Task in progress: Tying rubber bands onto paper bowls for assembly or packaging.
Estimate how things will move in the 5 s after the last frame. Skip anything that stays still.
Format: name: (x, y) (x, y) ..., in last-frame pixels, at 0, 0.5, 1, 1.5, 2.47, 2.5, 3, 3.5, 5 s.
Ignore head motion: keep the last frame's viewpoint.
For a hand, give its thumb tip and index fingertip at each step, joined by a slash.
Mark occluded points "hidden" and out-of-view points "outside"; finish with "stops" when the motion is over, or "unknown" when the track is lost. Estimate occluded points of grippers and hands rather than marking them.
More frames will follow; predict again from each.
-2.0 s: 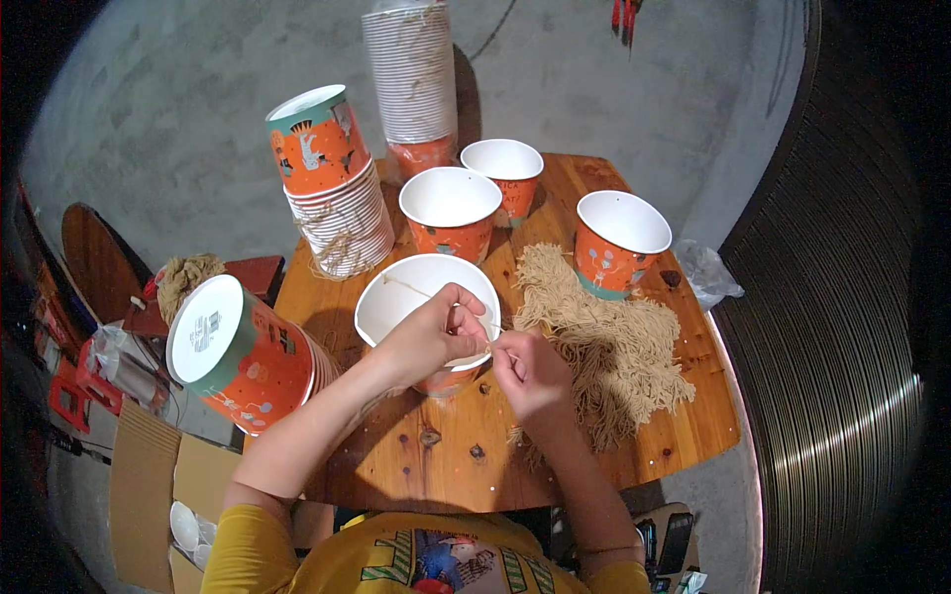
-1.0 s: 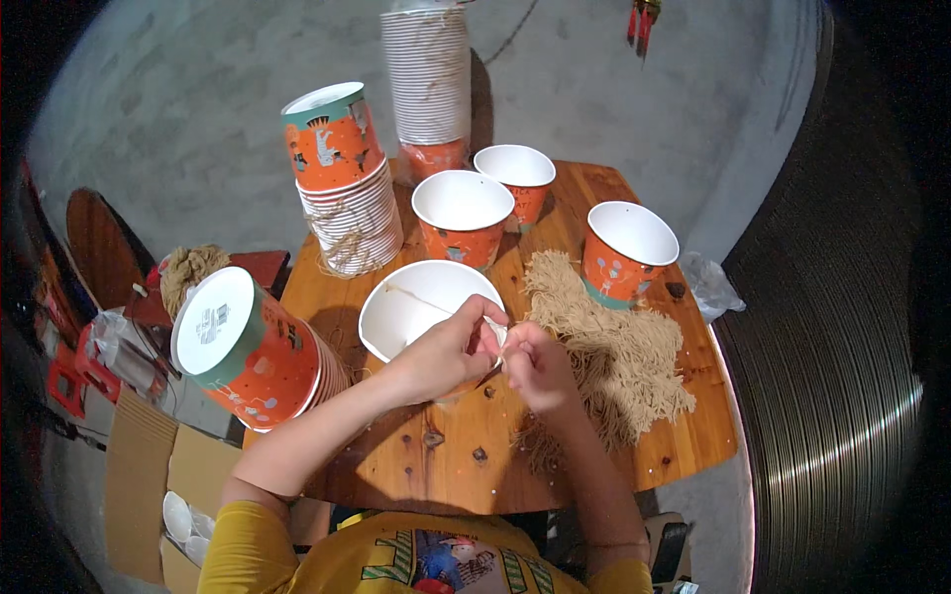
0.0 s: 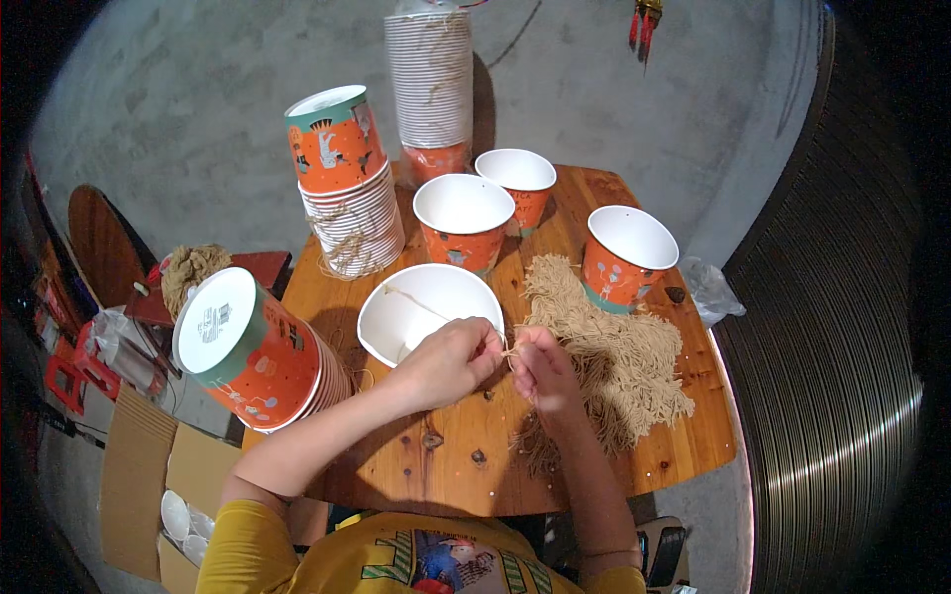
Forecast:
tan twine string: (437, 313) (437, 314) (433, 315) (425, 348) (433, 360) stops
left hand: (495, 356)/(486, 354) (491, 354)/(486, 355) (492, 355)/(483, 358) (472, 395)/(469, 399) (467, 413)/(465, 410) (467, 413)/(465, 410) (470, 408)/(465, 405) (468, 419)/(468, 410) (464, 419)/(465, 410)
right hand: (524, 343)/(515, 346) (528, 338)/(521, 350) (521, 346)/(513, 352) (493, 377)/(488, 387) (483, 419)/(491, 410) (482, 419)/(490, 410) (491, 415)/(494, 410) (492, 409)/(495, 411) (483, 421)/(492, 414)

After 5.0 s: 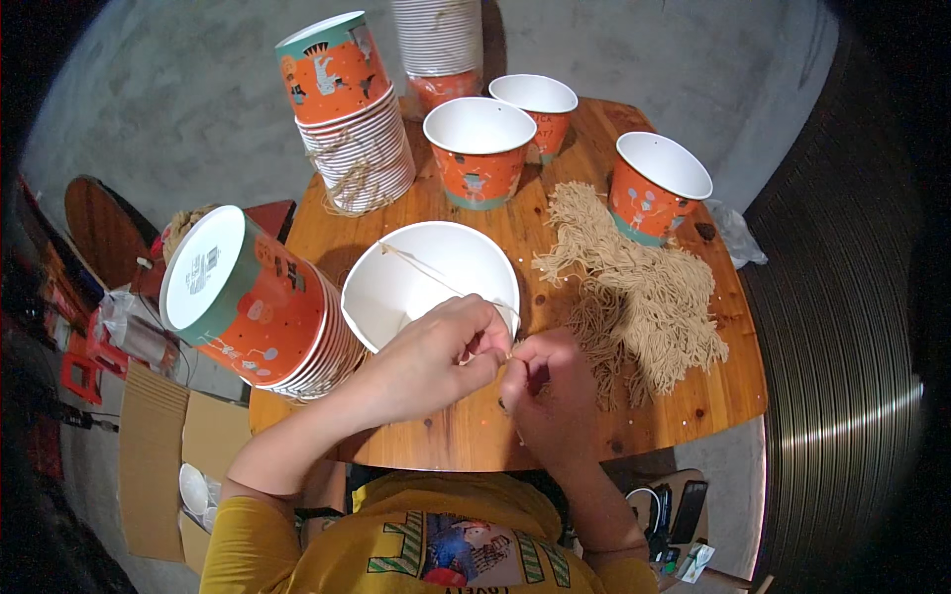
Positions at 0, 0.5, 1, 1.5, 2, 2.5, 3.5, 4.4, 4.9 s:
left hand: (493, 359)/(493, 349) (489, 358)/(482, 349) (467, 354)/(463, 344) (479, 359)/(474, 348) (479, 355)/(472, 353) (483, 353)/(478, 351) (476, 353)/(469, 348) (480, 350)/(473, 347) (482, 340)/(477, 345)
right hand: (514, 361)/(525, 352) (516, 360)/(521, 360) (507, 367)/(515, 353) (510, 362)/(515, 354) (508, 351)/(514, 349) (494, 364)/(513, 353) (521, 366)/(528, 358) (506, 340)/(513, 337) (511, 355)/(512, 348)

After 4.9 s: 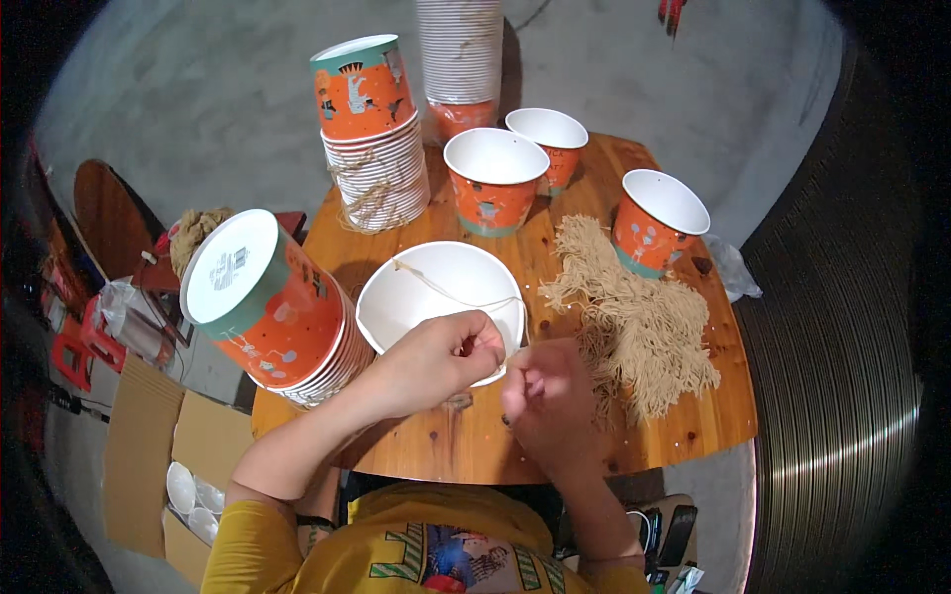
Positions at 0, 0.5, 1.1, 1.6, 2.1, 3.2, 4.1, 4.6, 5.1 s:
tan twine string: (465, 303) (464, 302) (467, 304) (463, 296) (436, 297) (472, 303) stops
left hand: (495, 357)/(489, 362) (503, 366)/(498, 365) (506, 372)/(496, 364) (534, 370)/(526, 351) (492, 367)/(488, 346) (500, 362)/(490, 358) (492, 378)/(486, 370) stops
right hand: (519, 373)/(522, 366) (524, 370)/(532, 362) (517, 373)/(525, 365) (528, 367)/(546, 355) (505, 369)/(513, 339) (513, 369)/(523, 358) (513, 380)/(526, 367) (510, 381)/(518, 377) (520, 381)/(525, 374)

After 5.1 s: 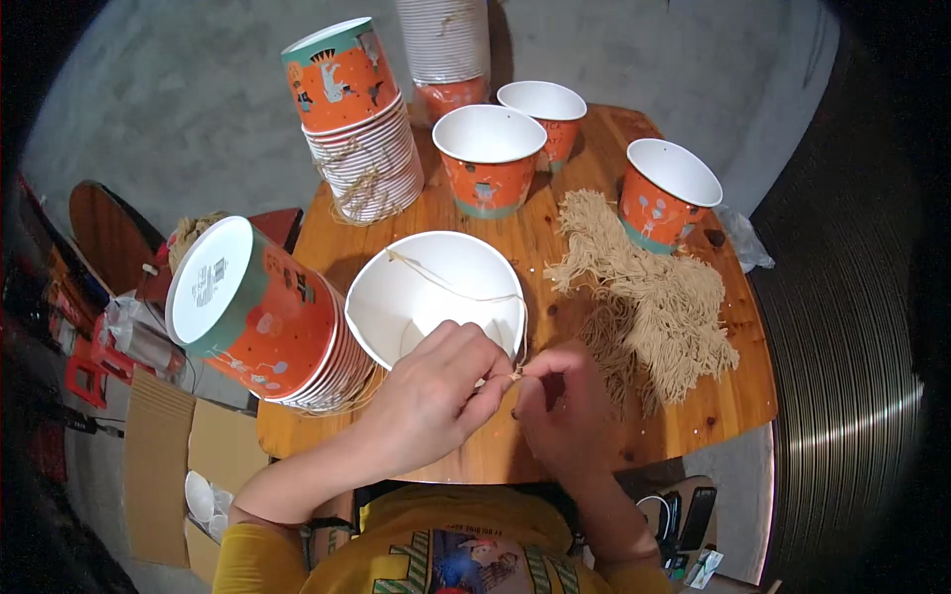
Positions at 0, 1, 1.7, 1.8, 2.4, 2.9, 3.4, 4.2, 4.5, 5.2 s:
orange paper bowl with white interior: (434, 303) (434, 303) (434, 303) (434, 303) (430, 306) (442, 327) (442, 316) (427, 308) (427, 312) (426, 294)
tan twine string: (474, 298) (470, 298) (475, 299) (476, 299) (490, 306) (461, 315) (448, 323) (439, 294) (443, 314) (401, 285)
left hand: (499, 384)/(493, 374) (495, 381)/(492, 371) (489, 379)/(486, 367) (491, 372)/(486, 362) (486, 311)/(491, 301) (438, 263)/(443, 250) (419, 291)/(418, 275) (486, 350)/(499, 332) (488, 400)/(487, 382) (458, 357)/(444, 352)
right hand: (526, 376)/(531, 370) (517, 376)/(530, 364) (532, 369)/(540, 365) (532, 366)/(542, 354) (526, 367)/(526, 342) (494, 363)/(499, 352) (494, 355)/(501, 347) (520, 342)/(511, 327) (519, 346)/(507, 337) (490, 367)/(495, 349)

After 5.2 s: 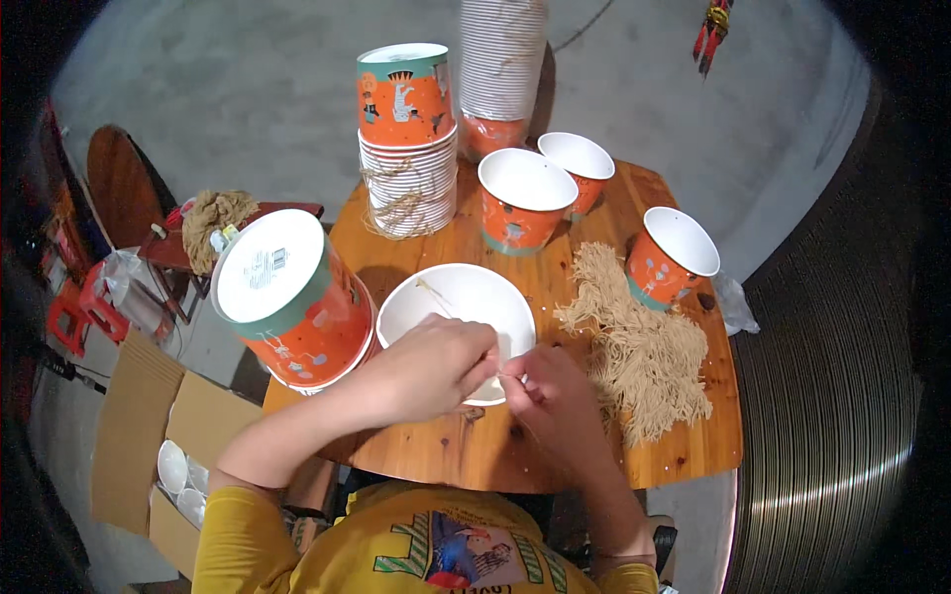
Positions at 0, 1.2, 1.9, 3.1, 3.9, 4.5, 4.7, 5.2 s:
orange paper bowl with white interior: (456, 315) (460, 317) (443, 342) (460, 318) (464, 322) (457, 322) (452, 318) (449, 320)
tan twine string: (446, 304) (462, 311) (469, 354) (470, 320) (487, 327) (473, 321) (473, 315) (473, 312)
left hand: (488, 374)/(475, 367) (507, 369)/(498, 374) (483, 403)/(476, 405) (514, 368)/(497, 379) (496, 357)/(496, 390) (377, 399)/(376, 386) (472, 388)/(467, 373) (506, 359)/(508, 359)
right hand: (508, 386)/(514, 371) (526, 369)/(531, 362) (523, 369)/(526, 357) (529, 349)/(537, 342) (530, 346)/(531, 340) (513, 347)/(518, 335) (518, 339)/(517, 330) (558, 330)/(544, 325)

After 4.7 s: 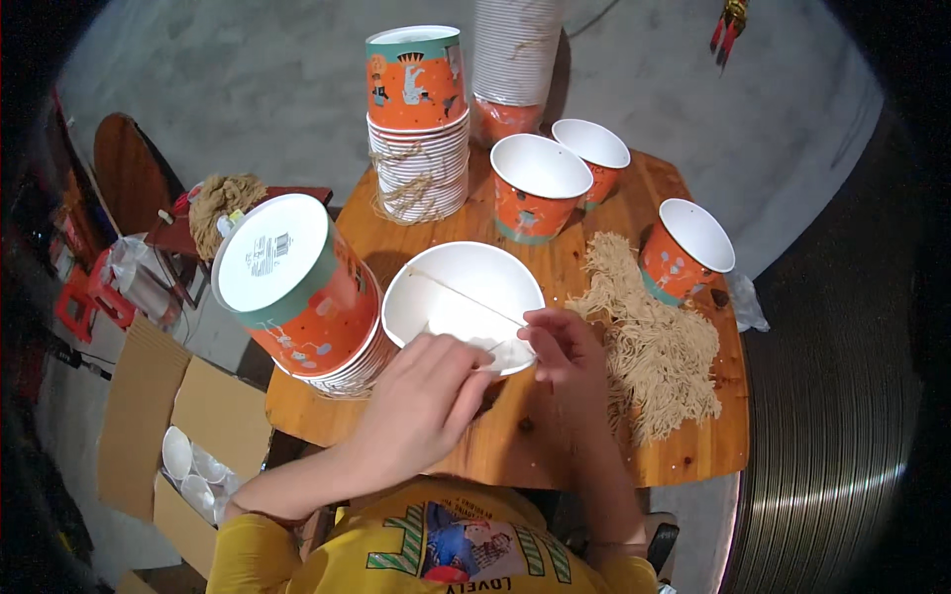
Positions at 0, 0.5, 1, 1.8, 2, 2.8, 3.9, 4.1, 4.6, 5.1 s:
tan twine string: (483, 306) (484, 302) (485, 304) (481, 310) (486, 312) (448, 286) (443, 292) (450, 296) stops
left hand: (480, 381)/(476, 366) (516, 351)/(518, 351) (500, 373)/(505, 370) (489, 361)/(511, 348) (497, 370)/(517, 358) (536, 337)/(539, 354) (544, 347)/(546, 349) (546, 348)/(545, 348) (536, 362)/(544, 336) (529, 362)/(538, 301)
right hand: (529, 331)/(528, 321) (571, 323)/(556, 317) (591, 338)/(572, 337) (547, 381)/(541, 378) (545, 379)/(538, 382) (560, 348)/(555, 344) (542, 368)/(546, 354) (536, 377)/(544, 371) (561, 357)/(559, 340) (551, 352)/(539, 335)

